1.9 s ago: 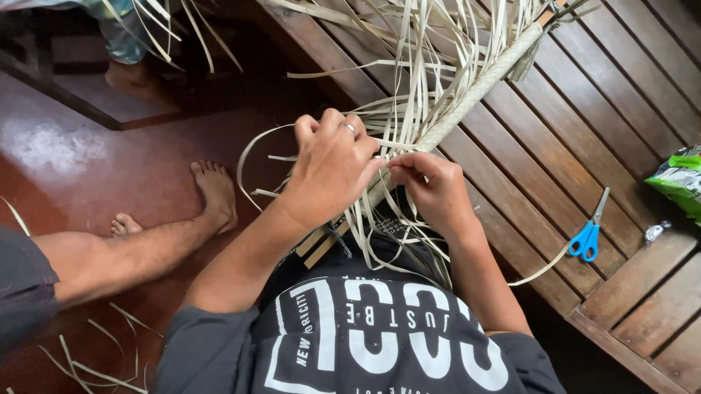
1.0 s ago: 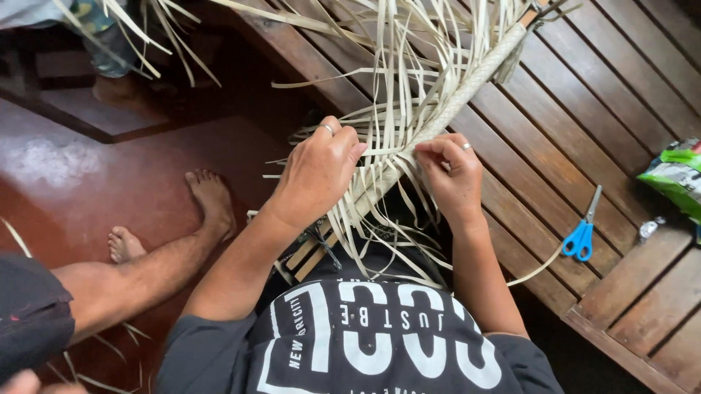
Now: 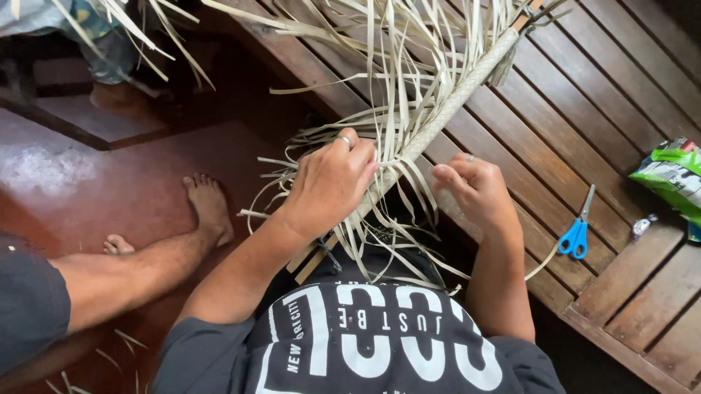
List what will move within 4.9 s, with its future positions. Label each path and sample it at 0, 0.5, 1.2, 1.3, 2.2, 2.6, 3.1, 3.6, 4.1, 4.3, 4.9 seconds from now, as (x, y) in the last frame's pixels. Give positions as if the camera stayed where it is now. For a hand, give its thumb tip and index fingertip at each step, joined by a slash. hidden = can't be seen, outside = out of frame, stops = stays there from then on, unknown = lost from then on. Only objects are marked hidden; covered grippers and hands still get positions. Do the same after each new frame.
woven palm-leaf piece on wooden slats: (409, 153) (416, 147) (423, 143) (423, 143) (417, 147) (425, 147) (421, 146) (425, 150) (423, 138) (419, 139) (390, 148)
brown dried-leaf tie: (530, 14) (530, 14) (530, 14) (530, 14) (530, 14) (530, 14) (530, 14) (530, 14) (530, 14) (530, 14) (551, 145)
left hand: (375, 164)/(363, 166) (394, 154)/(388, 158) (379, 153)/(388, 172) (383, 153)/(388, 174) (394, 156)/(390, 161) (390, 167)/(392, 120) (390, 178)/(368, 125) (376, 159)/(398, 73) (545, 47)/(521, 14) (505, 58)/(509, 36) (520, 162)/(537, 134)
right hand: (437, 170)/(438, 188) (412, 125)/(407, 108) (520, 61)/(508, 78) (617, 61)/(602, 60) (411, 129)/(416, 137) (467, 165)/(469, 157) (462, 239)/(487, 213) (457, 228)/(482, 209) (462, 229)/(489, 213) (463, 231)/(490, 215) (556, 189)/(557, 176)

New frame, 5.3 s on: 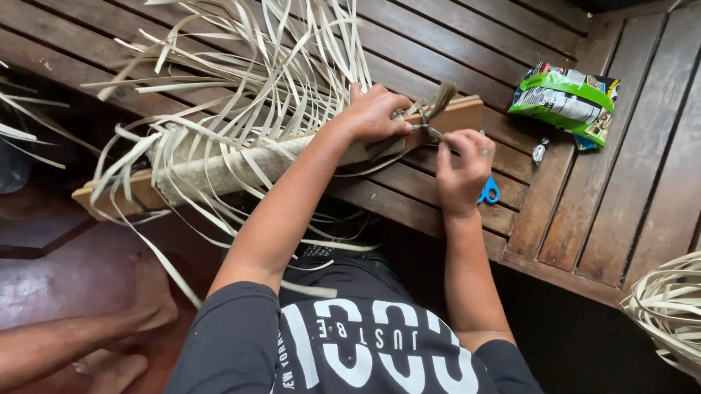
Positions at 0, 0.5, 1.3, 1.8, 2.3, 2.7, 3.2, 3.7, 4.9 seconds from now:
woven palm-leaf piece on wooden slats: (279, 162) (299, 174) (292, 173) (287, 172) stops
brown dried-leaf tie: (425, 123) (421, 121) (432, 144) (431, 125) (447, 124) (441, 138) (431, 152) (433, 143) (434, 134)
left hand: (414, 131)/(410, 112) (411, 128)/(411, 120) (430, 145)/(412, 139) (419, 154)/(417, 147) (414, 152)/(419, 154) (423, 123)/(423, 135) (414, 144)/(432, 140) (422, 141)/(428, 141) (427, 131)/(427, 126)
right hand: (446, 140)/(446, 137) (363, 225)/(351, 216) (452, 147)/(451, 141) (434, 107)/(435, 113) (495, 58)/(497, 56) (425, 160)/(435, 150) (451, 146)/(449, 143) (437, 149)/(436, 154) (451, 128)/(445, 132)

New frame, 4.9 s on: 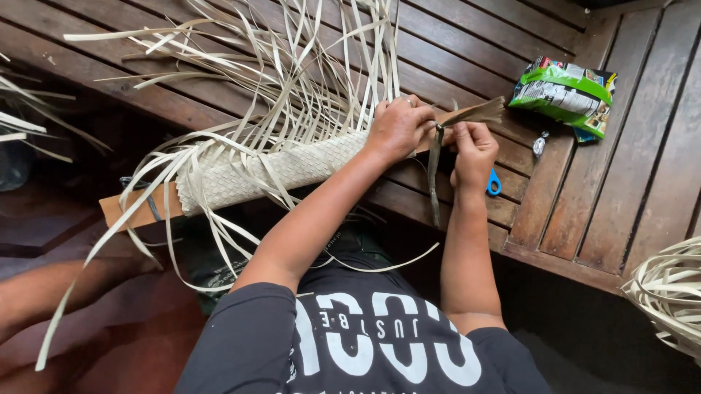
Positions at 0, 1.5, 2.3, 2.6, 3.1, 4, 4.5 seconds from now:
brown dried-leaf tie: (440, 127) (444, 129) (436, 138) (430, 137) (431, 133) (436, 140) (436, 134)
left hand: (434, 124)/(434, 119) (438, 134)/(439, 126) (432, 136)/(434, 137) (426, 136)/(431, 135) (427, 136)/(425, 129) (432, 133)/(433, 114) (430, 132)/(439, 100)
right hand: (458, 120)/(452, 125) (453, 124)/(464, 122) (438, 144)/(439, 138) (435, 145)/(443, 141) (431, 128)/(440, 128) (435, 132)/(436, 126) (458, 136)/(464, 132)

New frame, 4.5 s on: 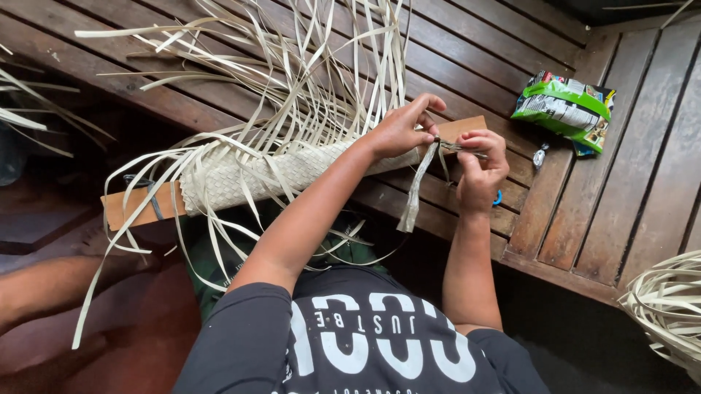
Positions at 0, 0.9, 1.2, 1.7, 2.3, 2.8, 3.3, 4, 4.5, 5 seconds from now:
left hand: (433, 141)/(443, 110) (434, 138)/(442, 105) (432, 144)/(445, 110) (426, 136)/(446, 113) (421, 134)/(442, 123) (423, 135)/(437, 124) (430, 134)/(438, 113) (430, 140)/(438, 118) stops
right hand: (461, 147)/(467, 144) (433, 149)/(436, 150) (436, 148)/(441, 147) (431, 147)/(439, 144) (434, 151)/(437, 154) (446, 128)/(451, 116) (434, 140)/(435, 138) (434, 147)/(435, 148) (434, 141)/(436, 143) (447, 114)/(451, 117)

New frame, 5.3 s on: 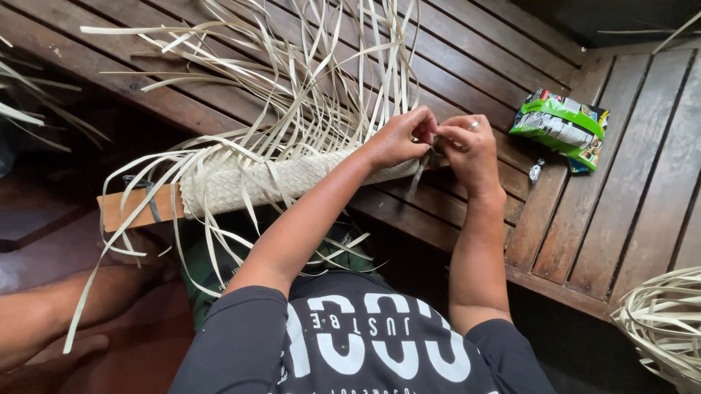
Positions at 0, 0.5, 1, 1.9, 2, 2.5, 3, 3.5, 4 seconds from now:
brown dried-leaf tie: (432, 148) (431, 150) (436, 146) (438, 128) (440, 129) (440, 153) stops
left hand: (426, 148)/(435, 131) (424, 148)/(435, 133) (426, 151)/(437, 137) (430, 142)/(429, 139) (425, 140)/(423, 138) (407, 178)/(411, 141) (409, 167)/(427, 147) (408, 162)/(439, 142) (407, 166)/(437, 143)
right hand: (444, 139)/(437, 134) (439, 142)/(439, 139) (462, 121)/(455, 125) (430, 151)/(441, 148) (440, 147)/(449, 148) (444, 174)/(455, 158) (446, 173)/(448, 160) (477, 153)/(481, 145) (425, 179)/(432, 186)

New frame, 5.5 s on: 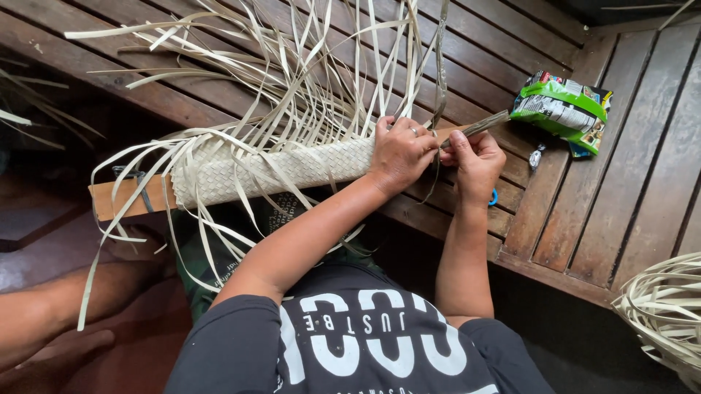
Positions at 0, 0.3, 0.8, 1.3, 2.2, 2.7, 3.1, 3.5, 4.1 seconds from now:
brown dried-leaf tie: (439, 140) (439, 142) (439, 141) (433, 147) (437, 147) (437, 146) (437, 144) (439, 147) (431, 185)
left hand: (436, 151)/(436, 146) (434, 149)/(429, 149) (437, 147)/(442, 134) (431, 147)/(435, 138) (435, 146)/(435, 142) (434, 149)/(432, 143) (434, 146)/(434, 140) (440, 146)/(432, 141) (418, 97)/(426, 106)
right hand: (455, 130)/(458, 139) (463, 130)/(462, 138) (460, 133)/(462, 138) (454, 149)/(447, 143) (449, 146)/(449, 143) (454, 136)/(453, 136) (554, 132)/(559, 123) (433, 156)/(445, 152) (471, 260)/(468, 259)

